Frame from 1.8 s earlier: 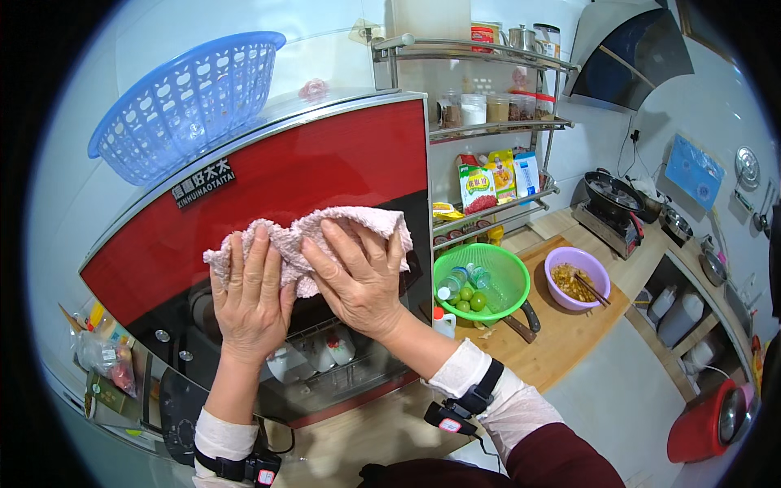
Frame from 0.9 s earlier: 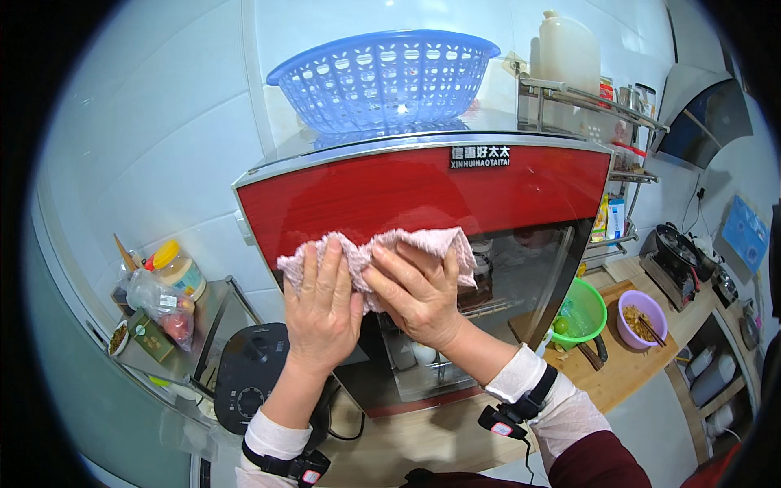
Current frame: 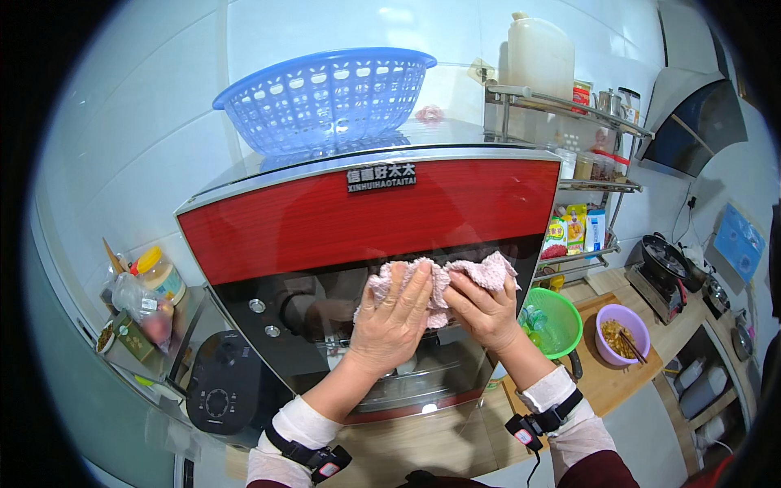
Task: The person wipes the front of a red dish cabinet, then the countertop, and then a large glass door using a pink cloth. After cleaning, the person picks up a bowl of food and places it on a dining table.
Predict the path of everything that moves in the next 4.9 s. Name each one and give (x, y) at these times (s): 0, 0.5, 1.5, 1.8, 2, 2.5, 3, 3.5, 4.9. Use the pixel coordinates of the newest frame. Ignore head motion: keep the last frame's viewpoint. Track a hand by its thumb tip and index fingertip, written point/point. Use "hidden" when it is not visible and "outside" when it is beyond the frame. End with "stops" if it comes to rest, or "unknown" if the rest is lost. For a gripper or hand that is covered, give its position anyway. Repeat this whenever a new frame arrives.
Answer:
pink cloth: (441, 288) (463, 316) (384, 387) (337, 375) (333, 377) (387, 376) (456, 302) (483, 266) (309, 264)
left hand: (422, 312)/(424, 277) (441, 340)/(446, 316) (356, 405)/(365, 394) (321, 390)/(320, 374) (322, 394)/(319, 376) (362, 395)/(370, 378) (432, 325)/(442, 294) (466, 285)/(478, 245) (274, 267)/(277, 229)
right hand: (451, 307)/(444, 289) (467, 333)/(463, 322) (392, 409)/(379, 396) (348, 394)/(334, 381) (339, 399)/(329, 382) (402, 394)/(385, 384) (468, 313)/(463, 305) (497, 283)/(493, 268) (335, 294)/(324, 258)

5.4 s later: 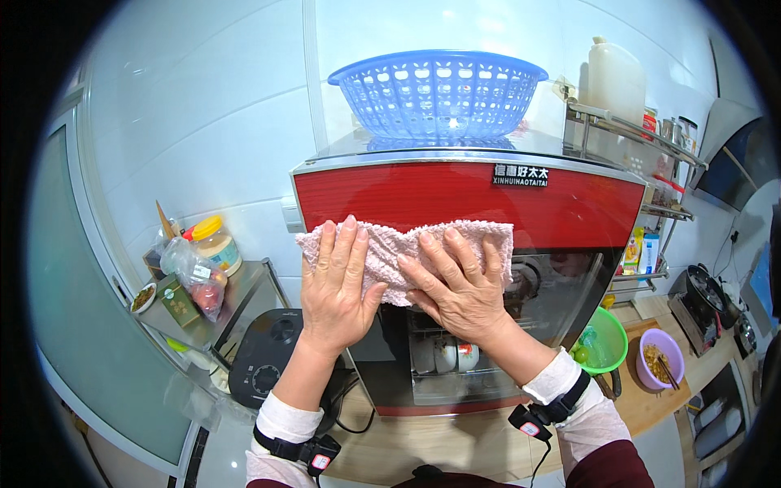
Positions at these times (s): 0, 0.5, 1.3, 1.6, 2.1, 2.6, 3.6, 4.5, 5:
pink cloth: (400, 257) (421, 325) (518, 347) (521, 366) (442, 389) (436, 442) (470, 459) (375, 460) (313, 451)
left hand: (384, 282)/(363, 234) (407, 347)/(402, 319) (498, 365)/(511, 342) (498, 385)/(514, 367) (415, 407)/(431, 389) (428, 460)/(435, 439) (469, 469)/(469, 450) (376, 471)/(373, 453) (311, 458)/(305, 443)
right hand: (413, 294)/(404, 258) (431, 353)/(416, 336) (521, 368)/(512, 360) (521, 385)/(514, 377) (453, 404)/(441, 392) (459, 450)/(452, 446) (477, 475)/(480, 449) (386, 480)/(384, 458) (319, 469)/(316, 451)

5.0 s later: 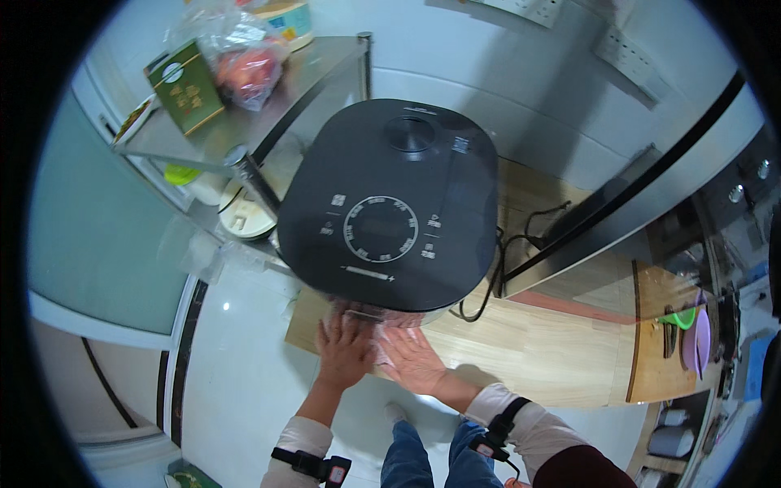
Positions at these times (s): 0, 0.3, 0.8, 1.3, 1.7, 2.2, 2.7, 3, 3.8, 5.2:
pink cloth: (378, 339) (365, 331) (418, 353) (528, 349) (582, 357) (561, 375) (470, 359) (405, 348) (370, 347) (408, 351)
left hand: (373, 350)/(367, 324) (360, 342)/(355, 318) (416, 364)/(413, 340) (525, 364)/(530, 340) (581, 372)/(587, 350) (560, 391)/(567, 367) (466, 379)/(469, 353) (404, 367)/(400, 339) (372, 356)/(361, 334) (410, 365)/(405, 341)
right hand: (386, 368)/(383, 338) (371, 360)/(369, 330) (428, 380)/(424, 353) (531, 374)/(534, 349) (581, 377)/(590, 355) (554, 401)/(565, 375) (469, 393)/(472, 361) (409, 383)/(410, 348) (378, 376)/(377, 341) (423, 379)/(419, 346)

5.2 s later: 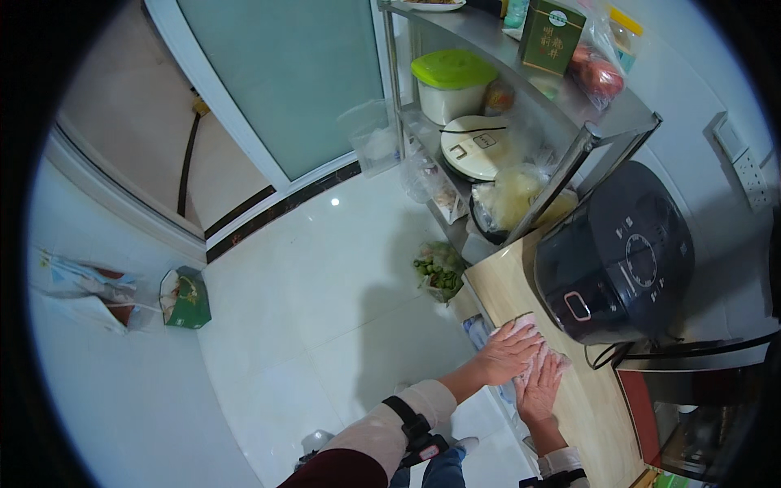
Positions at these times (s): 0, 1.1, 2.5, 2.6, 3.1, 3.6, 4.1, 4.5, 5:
pink cloth: (530, 354) (509, 298) (502, 300) (503, 303) (508, 308) (521, 306) (521, 299) (511, 289) (320, 283)
left hand: (525, 365)/(538, 345) (496, 306)/(516, 288) (488, 306)/(513, 296) unknown
right hand: (515, 383)/(538, 357) (482, 321)/(512, 307) (473, 313)/(510, 308) (473, 313)/(510, 308) (476, 322)/(511, 317) (504, 317)/(531, 309) (498, 300)/(530, 291) (497, 302)/(516, 289) (333, 275)/(343, 276)

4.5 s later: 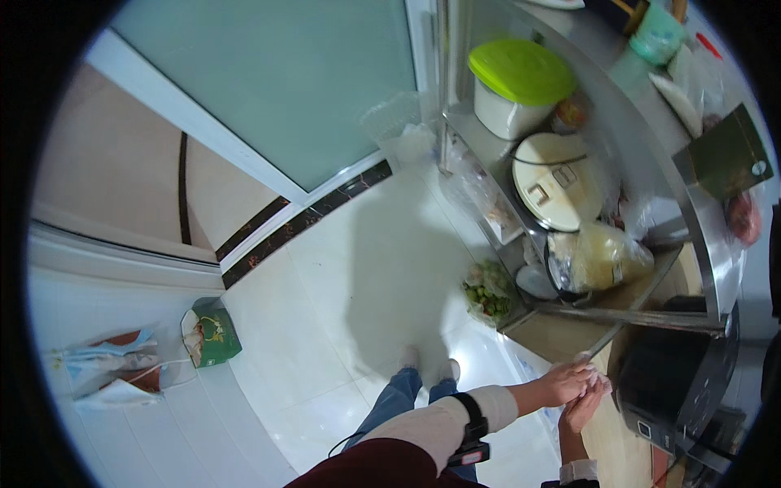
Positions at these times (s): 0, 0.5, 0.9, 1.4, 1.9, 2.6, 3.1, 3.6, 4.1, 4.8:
pink cloth: (588, 378) (396, 383) (307, 370) (301, 353) (304, 259) (205, 6) outside hidden hidden (172, 3)
left hand: (582, 392)/(590, 382) (387, 386)/(387, 388) (293, 373)/(303, 378) (281, 358)/(293, 365) (289, 278)/(299, 269) (199, 29)/(189, 10) outside unknown
right hand: (575, 392)/(592, 379) (413, 380)/(422, 375) (322, 356)/(333, 351) (317, 343)/(329, 338) (316, 260)/(322, 252) (231, 4)/outside outside unknown

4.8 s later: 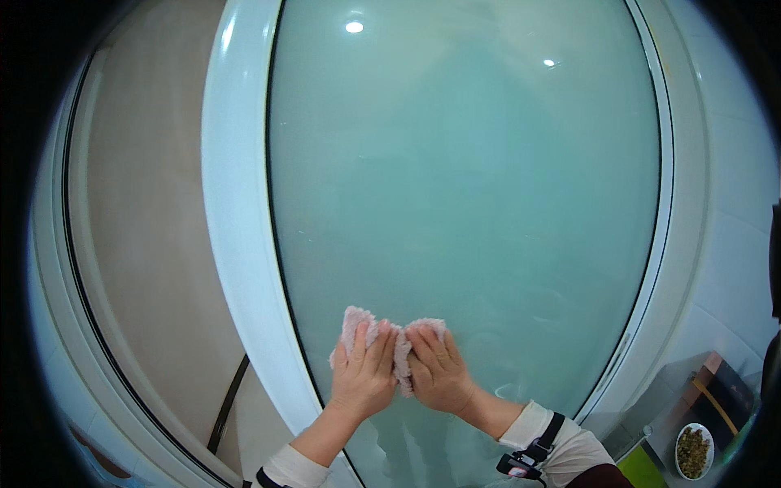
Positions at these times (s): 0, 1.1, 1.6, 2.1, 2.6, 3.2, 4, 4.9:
pink cloth: (393, 349) (490, 199) (463, 245) (453, 299) (444, 272) (445, 255) (436, 269) (408, 268)
left hand: (387, 361)/(389, 330) (485, 211)/(492, 169) (453, 264)/(459, 221) (439, 322)/(439, 289) (438, 288)/(441, 248) (436, 276)/(438, 230) (432, 283)/(432, 242) (394, 296)/(399, 248)
right hand: (410, 367)/(404, 348) (513, 220)/(517, 188) (474, 266)/(482, 230) (472, 307)/(470, 275) (474, 291)/(478, 256) (453, 277)/(475, 235) (457, 292)/(452, 270) (410, 303)/(441, 252)

